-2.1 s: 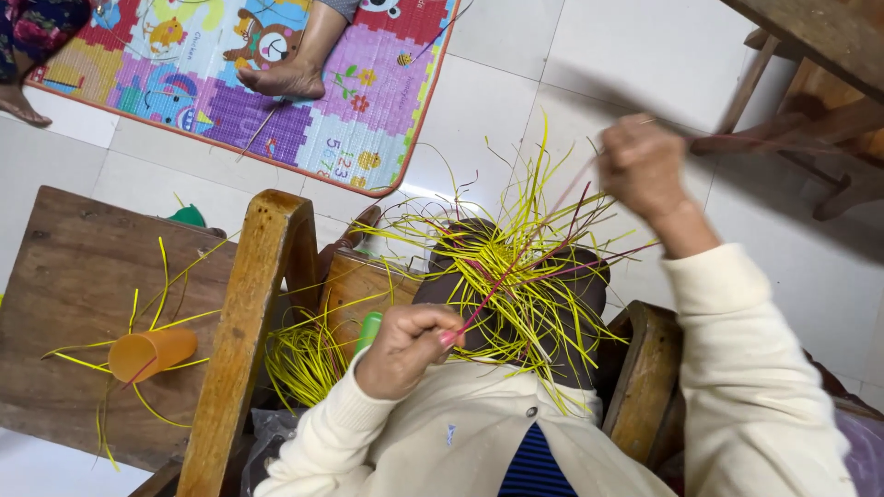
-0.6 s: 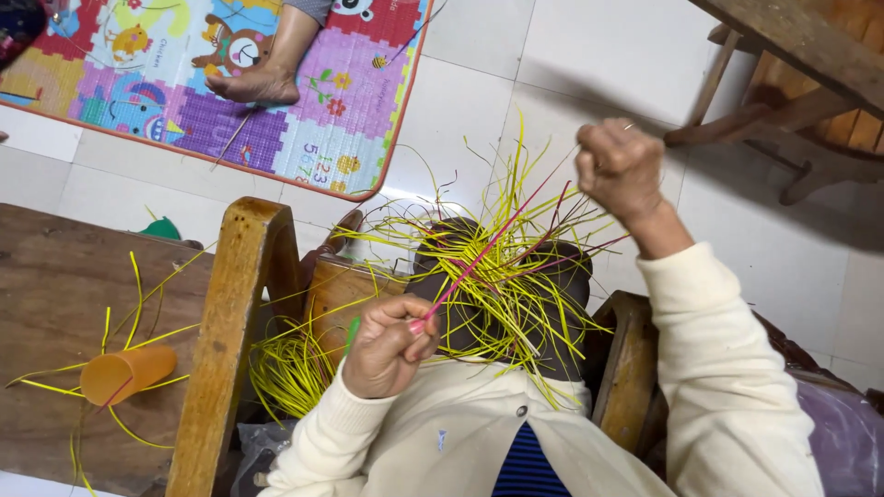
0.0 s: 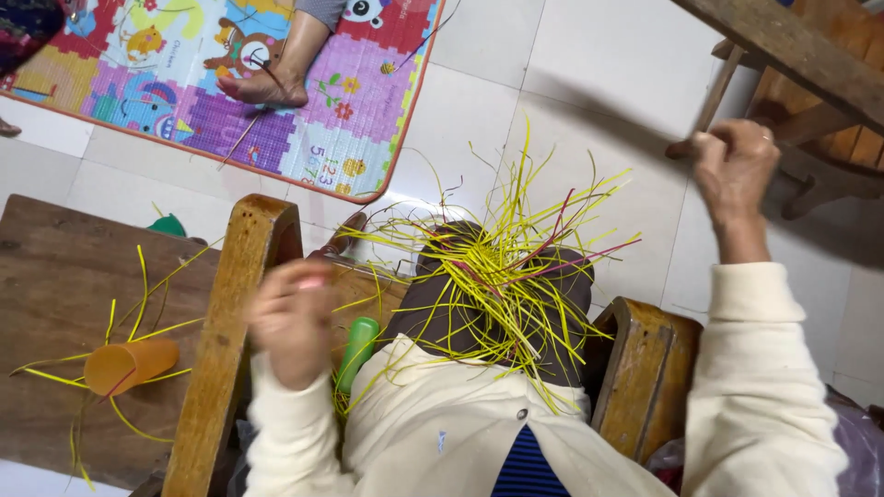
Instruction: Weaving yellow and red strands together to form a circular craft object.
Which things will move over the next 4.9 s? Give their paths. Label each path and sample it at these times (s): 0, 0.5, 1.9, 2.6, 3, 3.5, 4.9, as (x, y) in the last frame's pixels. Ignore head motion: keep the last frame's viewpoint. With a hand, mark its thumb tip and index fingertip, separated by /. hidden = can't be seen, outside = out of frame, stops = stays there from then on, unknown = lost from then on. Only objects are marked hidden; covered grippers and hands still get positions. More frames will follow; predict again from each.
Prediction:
yellow and red woven craft piece: (497, 269) (497, 269) (497, 269) (497, 269) (497, 269) (472, 255) (461, 260)
long red strand: (283, 228) (475, 265) (410, 204) (446, 227) (443, 243) (279, 230) (451, 262)
left hand: (322, 290)/(323, 271) (466, 288)/(480, 291) (448, 232)/(449, 229) (406, 228)/(405, 224) (442, 233)/(442, 240) (290, 207)/(291, 205) (447, 262)/(447, 263)
right hand: (709, 138)/(706, 137) (485, 277)/(474, 275) (458, 234)/(455, 233) (496, 187)/(513, 163) (443, 256)/(447, 239) (465, 235)/(462, 240) (463, 271)/(467, 278)

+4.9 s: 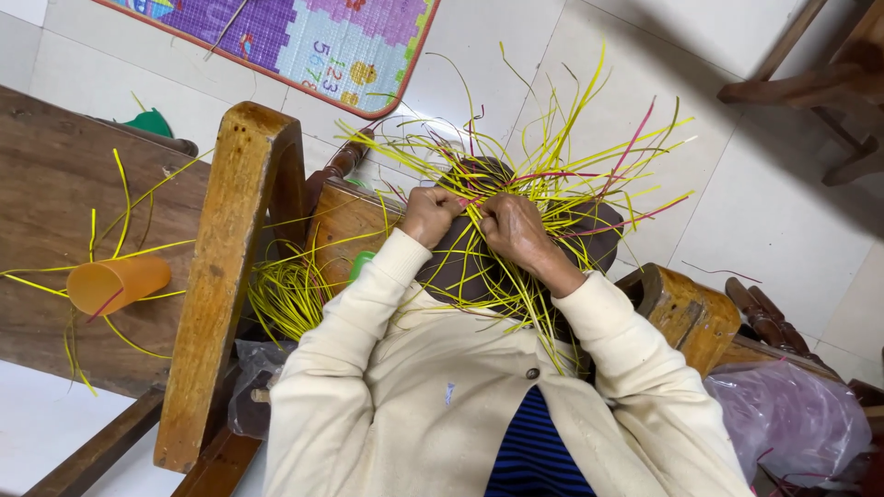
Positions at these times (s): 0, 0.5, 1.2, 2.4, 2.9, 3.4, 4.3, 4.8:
left hand: (466, 201)/(467, 201) (466, 203)/(472, 206) (465, 201)/(470, 205) (462, 200)/(465, 205) (467, 193)/(464, 203) (458, 201)/(462, 207) (444, 191)/(442, 188) (448, 195)/(458, 191)
right hand: (487, 217)/(490, 225) (478, 209)/(472, 209) (485, 199)/(493, 203) (471, 224)/(473, 221) (473, 211)/(460, 209) (553, 168)/(546, 135) (478, 203)/(479, 205) (477, 204)/(480, 206)

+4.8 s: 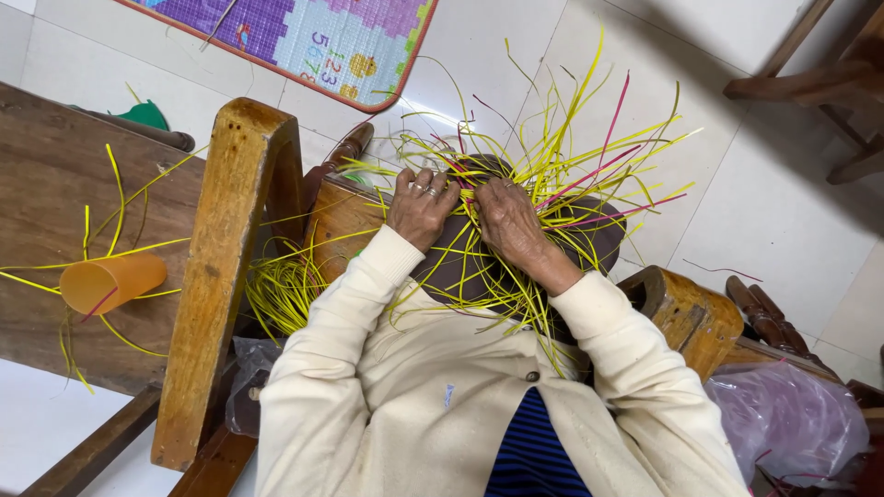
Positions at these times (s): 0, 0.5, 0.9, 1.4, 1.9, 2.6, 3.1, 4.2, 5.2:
left hand: (448, 192)/(458, 189) (452, 198)/(455, 195) (455, 196)/(457, 199) (463, 215)/(462, 202) (464, 212)/(466, 206) (462, 209)/(470, 205) (467, 207)/(474, 206) stops
right hand: (477, 203)/(480, 204) (479, 203)/(480, 204) (481, 204)/(479, 204) (475, 207)/(477, 209) (473, 209)/(476, 210) (479, 226)/(471, 226) (488, 220)/(486, 216) (491, 215)/(486, 225) (485, 212)/(466, 201)

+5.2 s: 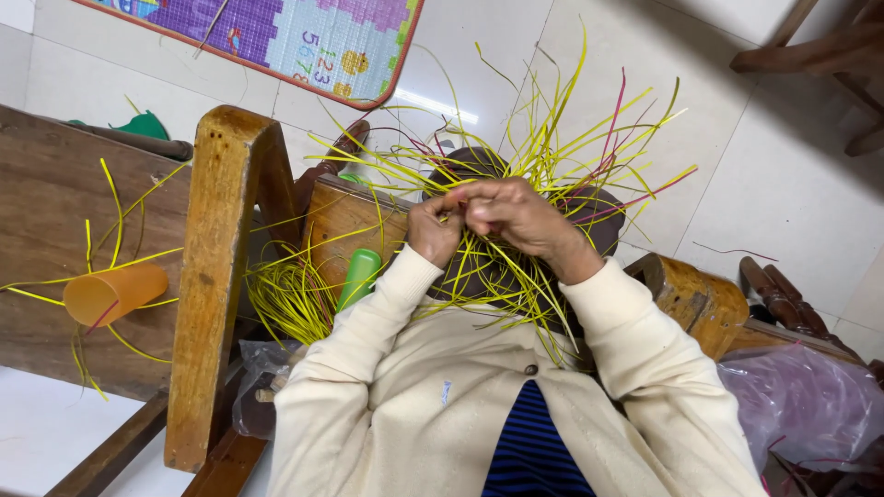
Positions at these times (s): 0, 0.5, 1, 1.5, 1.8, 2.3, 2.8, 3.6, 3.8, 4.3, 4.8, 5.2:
left hand: (460, 206)/(468, 207) (456, 208)/(463, 204) (456, 208)/(464, 208) (445, 208)/(447, 207) (451, 206)/(452, 205) (464, 208)/(462, 203) (467, 207)/(472, 198) (462, 215)/(466, 204) (467, 213)/(472, 201) (467, 217)/(472, 206) (468, 217)/(475, 194) (468, 226)/(488, 184)
right hand: (471, 209)/(451, 199) (471, 221)/(472, 217) (477, 231)/(469, 225) (472, 223)/(472, 226) (482, 208)/(472, 209) (477, 211)/(466, 198) (483, 205)/(480, 200) (479, 213)/(476, 207) (479, 213)/(478, 207) (480, 214)/(476, 207) (479, 210)/(468, 204) (458, 222)/(459, 212)

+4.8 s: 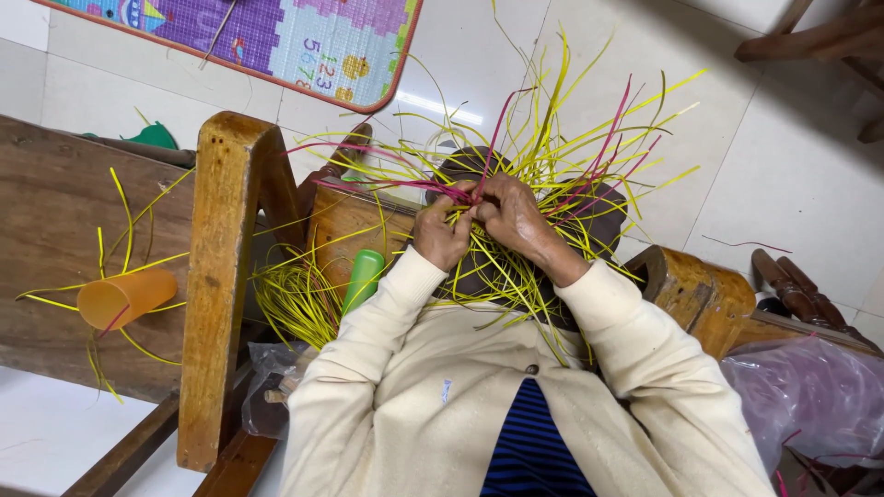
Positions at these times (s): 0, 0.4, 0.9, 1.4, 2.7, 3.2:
left hand: (467, 213)/(473, 190) (467, 222)/(485, 179) (467, 208)/(459, 191) (465, 208)/(465, 194) (441, 176)/(436, 174) (441, 205)/(448, 201)
right hand: (477, 205)/(466, 200) (456, 218)/(457, 208) (481, 205)/(474, 194) (472, 207)/(465, 203) (465, 216)/(454, 208) (487, 204)/(479, 195)

